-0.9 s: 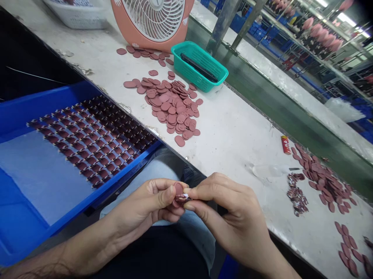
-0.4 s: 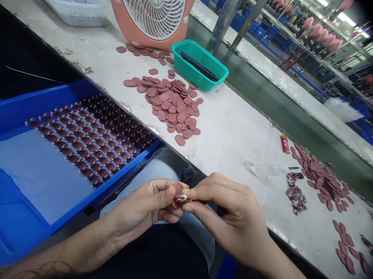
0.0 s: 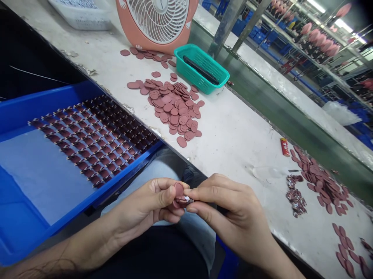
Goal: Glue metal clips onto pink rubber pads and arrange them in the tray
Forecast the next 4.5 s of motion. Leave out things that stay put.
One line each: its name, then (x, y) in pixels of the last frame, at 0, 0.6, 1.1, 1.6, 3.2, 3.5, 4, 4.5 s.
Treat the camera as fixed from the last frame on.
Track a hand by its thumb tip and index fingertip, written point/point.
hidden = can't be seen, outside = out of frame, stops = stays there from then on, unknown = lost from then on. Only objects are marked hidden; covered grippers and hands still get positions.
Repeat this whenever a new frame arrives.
pink rubber pad: (178, 192) (178, 191) (176, 187) (185, 145) (38, 142) (40, 140) hidden hidden
shiny metal clip: (184, 200) (181, 200) (179, 194) (176, 154) (33, 138) (36, 136) hidden hidden
left hand: (182, 188)/(184, 199) (183, 191)/(183, 194) (180, 186)/(180, 193) (177, 156)/(169, 154) (23, 129)/(14, 127) (26, 129)/(17, 125) unknown
right hand: (187, 206)/(183, 198) (184, 205)/(181, 201) (182, 198)/(177, 198) (185, 157)/(180, 146) unknown

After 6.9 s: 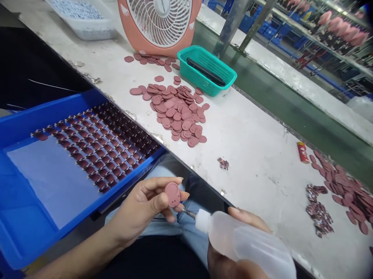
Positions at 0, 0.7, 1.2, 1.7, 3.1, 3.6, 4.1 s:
translucent glue bottle: (228, 215) (236, 233) (238, 234) (245, 236) hidden hidden hidden
shiny metal clip: hidden (233, 85) (233, 85) (233, 85) (233, 85) (287, 97) (308, 70)

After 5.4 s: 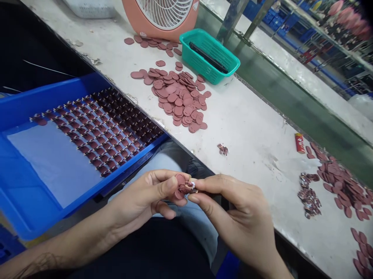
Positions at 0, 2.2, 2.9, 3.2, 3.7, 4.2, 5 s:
pink rubber pad: (180, 185) (174, 190) (179, 180) (179, 180) (179, 181) (175, 176) (149, 141)
shiny metal clip: (189, 187) (191, 220) (189, 187) (189, 184) (186, 184) (182, 178) (143, 145)
left hand: (182, 179)/(187, 184) (181, 192)/(187, 192) (185, 175)/(187, 180) (184, 176)/(187, 179) (184, 183)/(184, 180) (177, 169)/(181, 174) (143, 141)/(147, 150)
right hand: (191, 194)/(188, 188) (188, 213)/(174, 197) (190, 192)/(185, 186) (182, 196)/(182, 172) (186, 187)/(182, 181) (182, 182)/(177, 177) (151, 158)/(141, 148)

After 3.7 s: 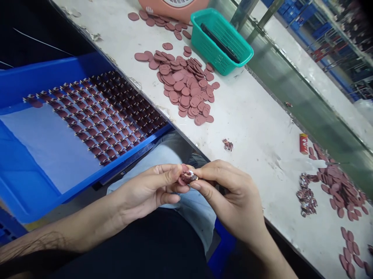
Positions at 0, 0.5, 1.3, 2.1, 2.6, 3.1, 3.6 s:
pink rubber pad: (184, 174) (179, 168) (146, 126) (10, 107) (12, 108) hidden hidden
shiny metal clip: (189, 177) (184, 170) (133, 130) (1, 103) (6, 103) hidden hidden
pink rubber pad: hidden hidden hidden hidden hidden (199, 114) (198, 131)
left hand: (190, 176)/(189, 173) (184, 161)/(186, 167) (147, 130)/(150, 140) outside (7, 89)/(1, 86) (161, 119)/(165, 111) (193, 139)/(199, 132)
right hand: (192, 181)/(188, 174) (188, 176)/(184, 170) (155, 149)/(146, 137) unknown

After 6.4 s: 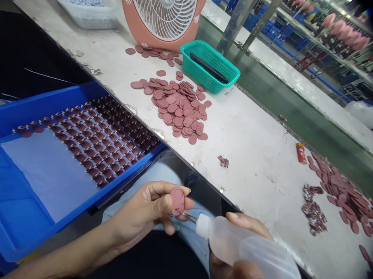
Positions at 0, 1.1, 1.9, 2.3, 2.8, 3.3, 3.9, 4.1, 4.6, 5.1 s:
translucent glue bottle: hidden (254, 246) (291, 179) (279, 180) stops
pink rubber pad: (177, 201) (176, 202) (163, 185) (162, 185) (170, 193) (171, 202) (171, 203) (171, 203) (165, 211) (163, 205)
shiny metal clip: (223, 161) (223, 161) (223, 161) (223, 161) (217, 174) (184, 199) (180, 205) (178, 209) (177, 237) (178, 231)
left hand: (174, 197)/(187, 193) (174, 198)/(184, 192) (154, 184)/(165, 175) (157, 180)/(164, 172) (172, 182)/(177, 186) (172, 193)/(171, 211) (176, 191)/(178, 209) (177, 195)/(181, 211) (172, 210)/(180, 219) (169, 205)/(174, 221)

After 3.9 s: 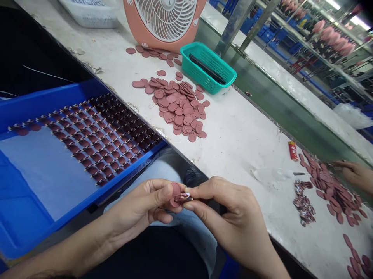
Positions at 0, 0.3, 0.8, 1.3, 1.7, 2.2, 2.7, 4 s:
pink rubber pad: (175, 194) (175, 194) (172, 200) (170, 196) (171, 191) (172, 193) (171, 190) (156, 170)
shiny metal clip: (182, 197) (181, 200) (179, 223) (179, 219) (178, 199) (178, 199) (178, 192) (164, 170)
left hand: (179, 183)/(180, 200) (181, 187)/(183, 202) (178, 198)/(184, 208) (175, 194)/(178, 210) (175, 184)/(177, 198) (179, 186)/(180, 197) (172, 183)/(178, 190) (147, 157)/(167, 174)
right hand: (186, 203)/(186, 203) (183, 204)/(180, 204) (180, 222)/(170, 213) (182, 215)/(173, 210) (174, 214)/(174, 189) (180, 203)/(175, 199) (176, 205)/(174, 186) (165, 175)/(159, 171)

